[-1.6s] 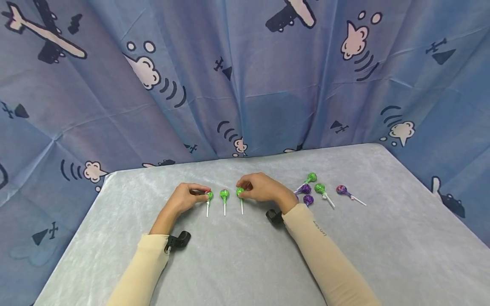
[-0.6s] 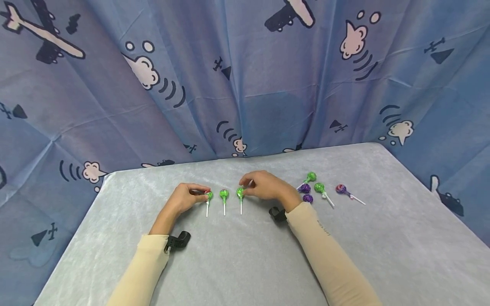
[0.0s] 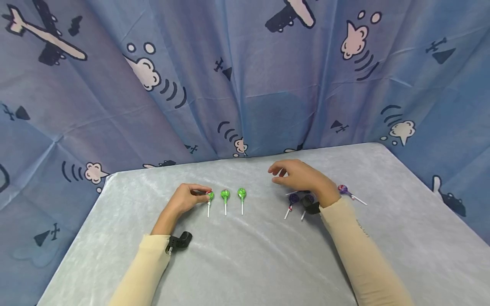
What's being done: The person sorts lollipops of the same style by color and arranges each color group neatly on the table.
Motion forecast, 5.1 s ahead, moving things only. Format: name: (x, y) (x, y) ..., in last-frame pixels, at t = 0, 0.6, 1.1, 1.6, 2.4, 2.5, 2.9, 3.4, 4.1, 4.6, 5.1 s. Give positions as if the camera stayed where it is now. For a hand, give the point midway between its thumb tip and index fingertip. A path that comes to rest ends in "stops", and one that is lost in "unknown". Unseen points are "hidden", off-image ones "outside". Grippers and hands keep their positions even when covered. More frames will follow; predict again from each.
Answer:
green lollipop: (323, 192) (323, 192) (323, 192) (323, 191) (323, 191) (323, 191) (322, 191) (323, 190) (318, 185) (313, 184) (307, 185)
right hand: (279, 176) (312, 177) (321, 182) (324, 187) (325, 188) (325, 188) (325, 188) (325, 185) (322, 179) (317, 178) (311, 180)

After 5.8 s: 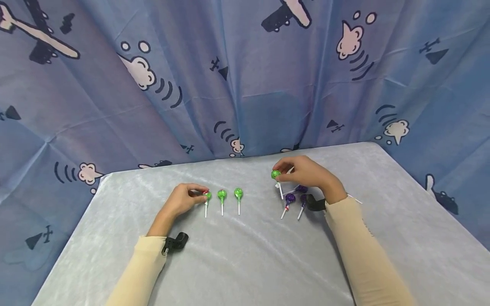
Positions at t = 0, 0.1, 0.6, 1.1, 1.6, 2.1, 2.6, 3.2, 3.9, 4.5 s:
green lollipop: (277, 180) (273, 181) (260, 185) (256, 189) (255, 192) stops
right hand: (283, 176) (278, 177) (266, 181) (262, 185) (261, 188) (261, 191) (260, 191) (259, 191) (271, 180) (303, 168)

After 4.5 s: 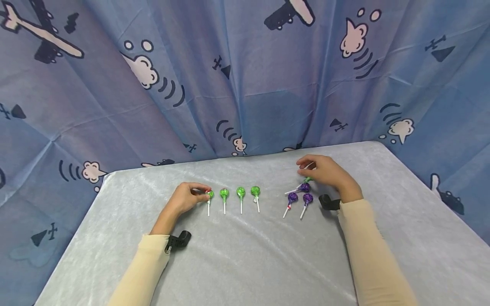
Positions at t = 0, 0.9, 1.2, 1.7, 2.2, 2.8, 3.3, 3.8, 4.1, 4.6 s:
green lollipop: (309, 178) (309, 178) (309, 177) (304, 177) (300, 176) (292, 178) (290, 179) stops
right hand: (305, 168) (320, 174) (320, 175) (313, 173) (308, 172) (299, 174) (296, 174) stops

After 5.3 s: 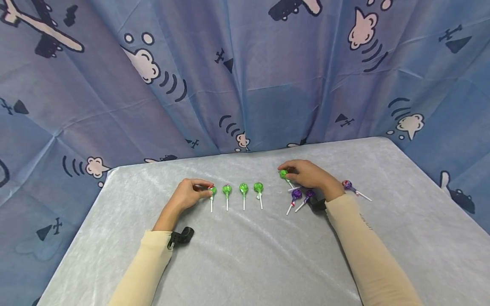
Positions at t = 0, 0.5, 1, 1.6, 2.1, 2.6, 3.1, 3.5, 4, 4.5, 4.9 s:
green lollipop: (286, 177) (288, 173) (290, 167) (286, 171) (281, 179) (278, 185) (276, 189) stops
right hand: (290, 172) (293, 167) (294, 161) (292, 166) (286, 173) (282, 180) (281, 185) stops

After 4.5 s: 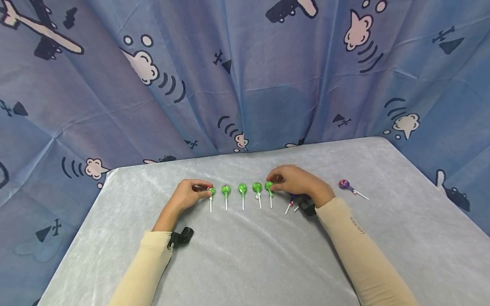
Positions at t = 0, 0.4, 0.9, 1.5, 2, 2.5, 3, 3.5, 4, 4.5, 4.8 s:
purple lollipop: (348, 186) (348, 186) (348, 186) (348, 186) (348, 186) (349, 187) (349, 186) (343, 182) (335, 184) stops
right hand: (277, 185) (277, 185) (283, 179) (308, 170) (345, 173) (351, 183) (350, 183) (346, 178) (337, 180) stops

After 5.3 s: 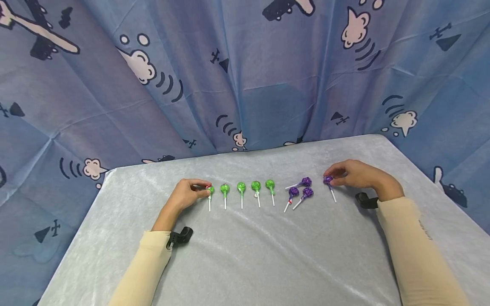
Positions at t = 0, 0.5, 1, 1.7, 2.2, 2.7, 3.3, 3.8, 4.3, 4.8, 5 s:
purple lollipop: (329, 184) (330, 180) (327, 176) (311, 176) (295, 175) (272, 181) (244, 190) (222, 201) (217, 208) (213, 214) (212, 215)
right hand: (334, 180) (335, 175) (333, 173) (318, 172) (302, 172) (278, 177) (251, 187) (230, 195) (224, 205) (221, 211) (220, 212)

